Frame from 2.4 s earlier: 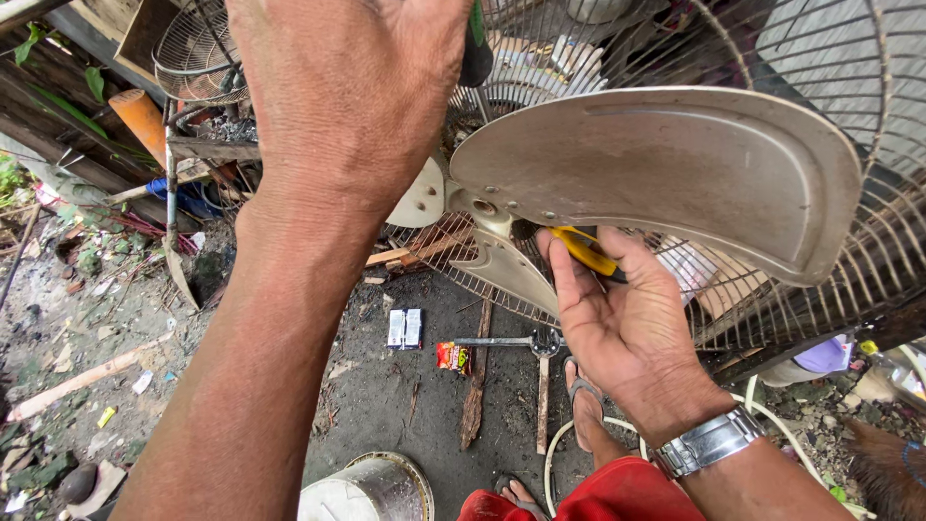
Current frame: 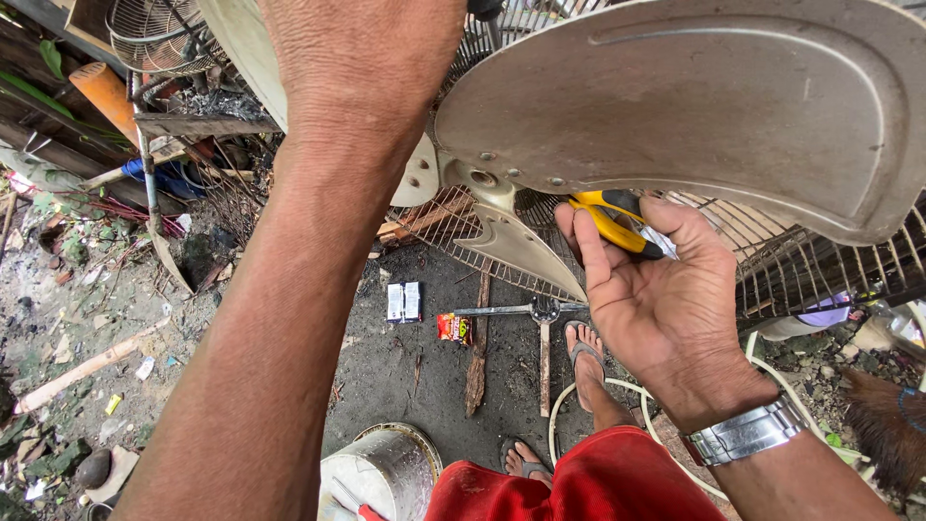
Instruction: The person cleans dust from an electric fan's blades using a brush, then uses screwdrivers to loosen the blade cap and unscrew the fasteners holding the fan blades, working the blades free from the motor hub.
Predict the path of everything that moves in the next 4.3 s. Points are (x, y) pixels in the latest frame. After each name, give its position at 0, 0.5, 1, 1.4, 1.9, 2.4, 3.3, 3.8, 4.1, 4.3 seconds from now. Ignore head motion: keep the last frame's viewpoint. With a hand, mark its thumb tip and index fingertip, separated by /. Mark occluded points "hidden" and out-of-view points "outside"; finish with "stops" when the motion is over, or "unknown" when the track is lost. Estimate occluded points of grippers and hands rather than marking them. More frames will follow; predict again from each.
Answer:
yellow-handled long-nose pliers: (596, 210) (595, 212) (592, 212) (580, 214) (583, 201) (585, 178) (561, 206) (557, 200) (554, 187) (547, 184)
three-blade metal fan propeller: (483, 179) (483, 179) (483, 179) (483, 179) (483, 179) (483, 179) (479, 170) (480, 165) (467, 157) (457, 149)
right hand: (650, 198)/(616, 204) (653, 200)/(615, 205) (660, 197)/(606, 203) (646, 200)/(589, 207) (644, 173)/(590, 178) (635, 144)/(586, 160) (621, 181)/(560, 205) (616, 179)/(572, 207) (620, 170)/(562, 203) (605, 170)/(568, 188)

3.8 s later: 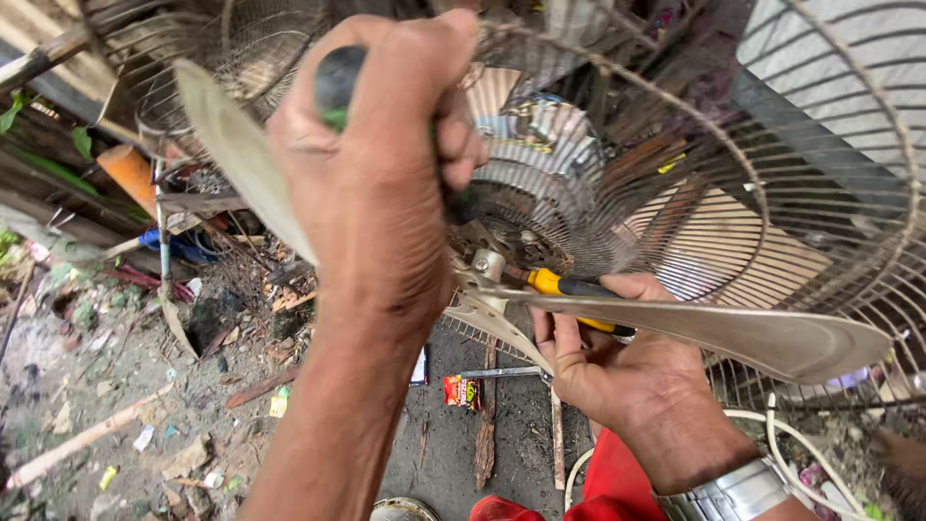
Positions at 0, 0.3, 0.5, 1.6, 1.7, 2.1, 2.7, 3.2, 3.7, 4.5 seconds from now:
green and black screwdriver: (446, 185) (450, 183) (446, 183) (410, 153) (381, 138) (324, 143) (328, 191) (365, 204) (342, 227) (285, 223)
yellow-handled long-nose pliers: (556, 287) (552, 275) (545, 273) (550, 264) (553, 262) (594, 299) (628, 310) (626, 300) (617, 298) (582, 278)
three-blade metal fan propeller: (477, 285) (464, 283) (455, 283) (429, 287) (429, 287) (429, 287) (438, 303) (452, 329) (433, 331) (411, 351)
left hand: (447, 30)/(440, 88) (468, 8)/(457, 71) (462, 3)/(452, 78) outside/(402, 21) outside outside/(267, 35) outside/(262, 81) outside/(322, 97) (283, 23)/(321, 100) (211, 25)/(235, 109)
right hand: (611, 269)/(571, 292) (614, 261)/(561, 288) (600, 262)/(565, 275) (612, 250)/(598, 264) (617, 250)/(593, 263) (626, 245)/(575, 266) (674, 267)/(619, 267) (693, 272)/(625, 274) (646, 273)/(614, 264) (605, 262)/(571, 237)

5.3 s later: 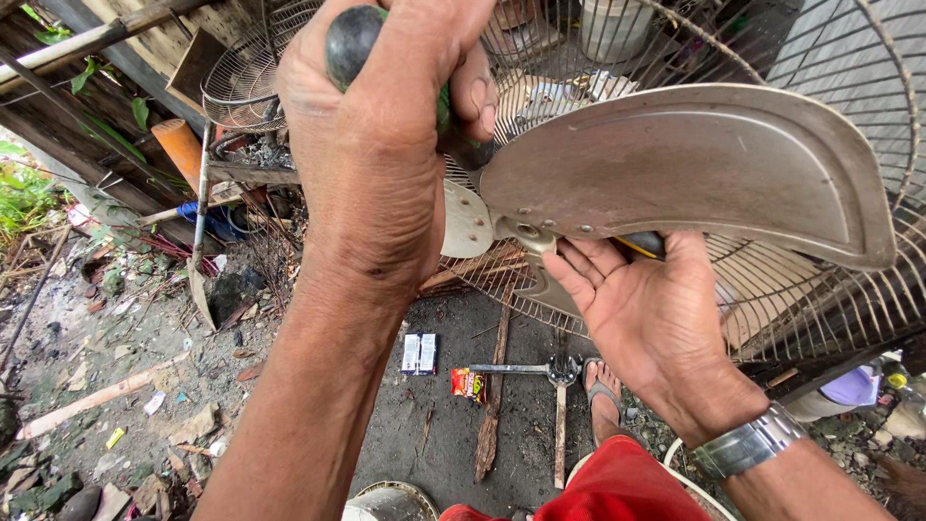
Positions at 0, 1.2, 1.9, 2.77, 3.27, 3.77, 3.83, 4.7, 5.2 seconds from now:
green and black screwdriver: (457, 137) (436, 121) (399, 123) (476, 121) (506, 124) (517, 116) (518, 115) (514, 122) (529, 137)
yellow-handled long-nose pliers: (637, 243) (637, 258) (648, 254) (641, 252) (643, 258) (655, 264) (655, 265) (658, 273) (665, 276)
three-blade metal fan propeller: (527, 232) (546, 220) (531, 215) (533, 220) (539, 228) (539, 218) (541, 217) (547, 215) (546, 210)
left hand: outside/(474, 44) (351, 45)/(367, 84) (316, 37)/(339, 73) (445, 12)/(465, 71) (500, 9)/(500, 58) unknown
right hand: (662, 201)/(596, 207) (679, 216)/(603, 213) (731, 215)/(626, 218) (669, 211)/(616, 215) (669, 229)/(617, 239) (674, 227)/(627, 235) (676, 223)/(627, 236) (690, 227)/(624, 240) (695, 227)/(630, 241)

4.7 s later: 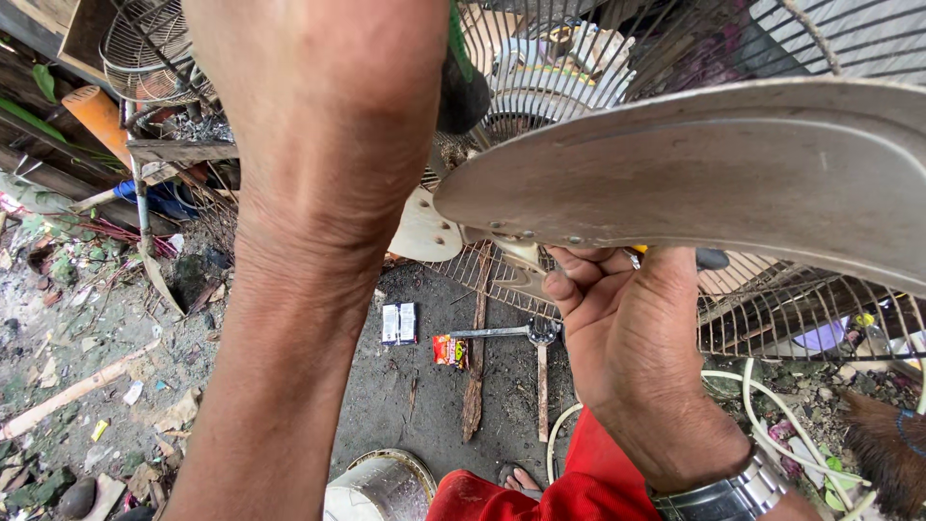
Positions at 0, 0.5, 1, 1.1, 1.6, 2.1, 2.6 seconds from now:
green and black screwdriver: (460, 87) (482, 106) (502, 122) (501, 120) (503, 114) (436, 71) (361, 95)
yellow-handled long-nose pliers: (641, 250) (649, 253) (655, 259) (655, 262) (662, 253) (658, 252) (664, 263)
right hand: (678, 197)/(603, 212) (684, 197)/(610, 213) (685, 204)/(620, 214) (687, 209)/(623, 212) (691, 205)/(618, 204) (676, 199)/(618, 199) (684, 214)/(634, 220)

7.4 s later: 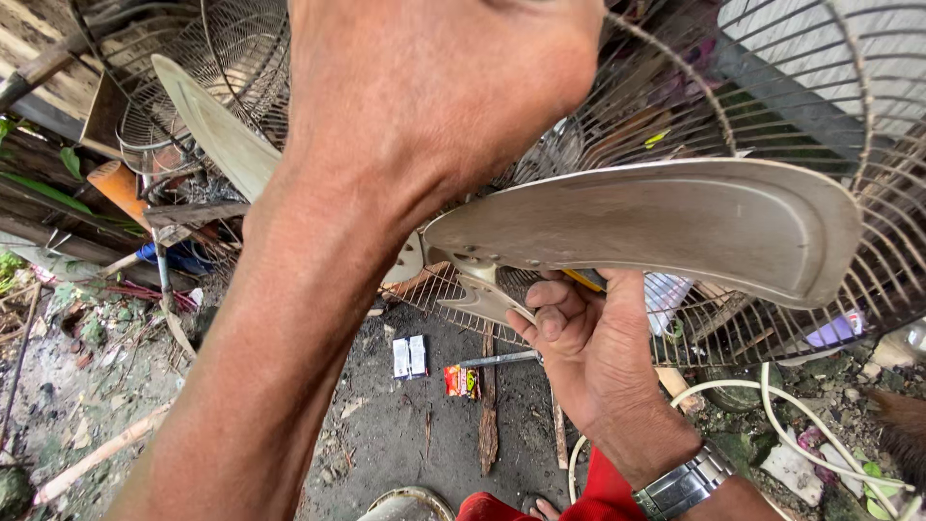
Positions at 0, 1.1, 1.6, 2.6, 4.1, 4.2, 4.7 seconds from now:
green and black screwdriver: hidden (250, 50) (209, 178) (122, 158) (253, 103) (282, 124) (169, 101)
yellow-handled long-nose pliers: (582, 278) (598, 339) (490, 407) (616, 225) (452, 383) (481, 378) (643, 280)
three-blade metal fan propeller: (463, 259) (461, 263) (445, 271) (433, 276) (431, 252) (444, 252) (443, 252)
left hand: outside/(532, 27) (365, 14)/(328, 72) (326, 44)/(345, 103) (253, 12)/(280, 106) (176, 1)/(241, 37) (214, 30)/(247, 76) (240, 72)/(255, 100)
right hand: (603, 248)/(553, 273) (670, 296)/(631, 330) (563, 344)/(507, 351) (697, 188)/(639, 221) (460, 374)/(473, 348) (493, 351)/(502, 368) (711, 257)/(656, 280)

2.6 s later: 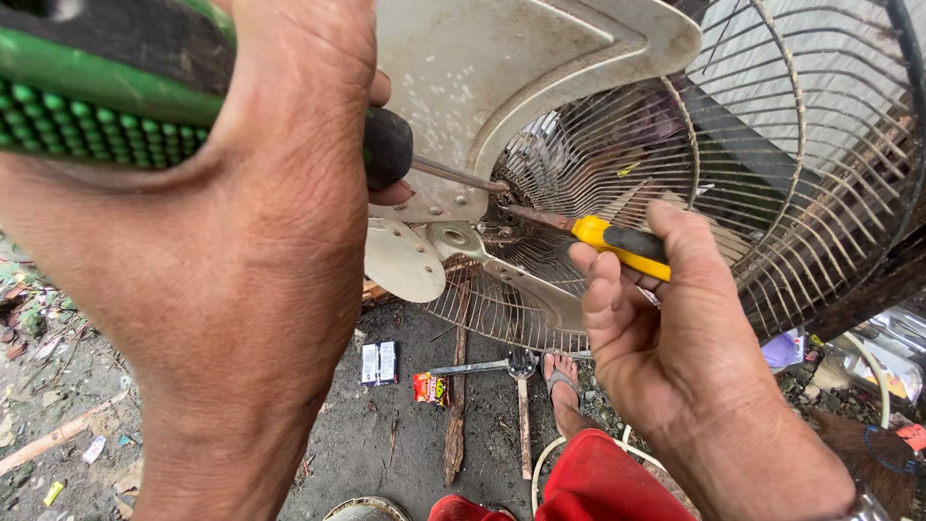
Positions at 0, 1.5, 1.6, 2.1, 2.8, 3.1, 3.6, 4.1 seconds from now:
green and black screwdriver: (217, 109) (303, 83) (324, 105) (225, 74) (255, 78) (263, 68) (285, 100) (276, 86)
yellow-handled long-nose pliers: (593, 233) (440, 363) (464, 365) (612, 288) (576, 273) (576, 277) (567, 273) (579, 279)
left hand: (342, 6)/(346, 83) outside/(299, 27) (281, 18)/(299, 60) (290, 57)/(299, 83) (360, 15)/(365, 62) (400, 21)/(400, 78) (411, 50)/(403, 110) (405, 66)/(389, 107)
right hand: (663, 204)/(613, 231) (452, 350)/(459, 335) (478, 337)/(483, 359) (672, 270)/(625, 288) (603, 248)/(565, 260) (600, 250)/(564, 260) (585, 233)/(557, 245) (607, 242)/(565, 255)

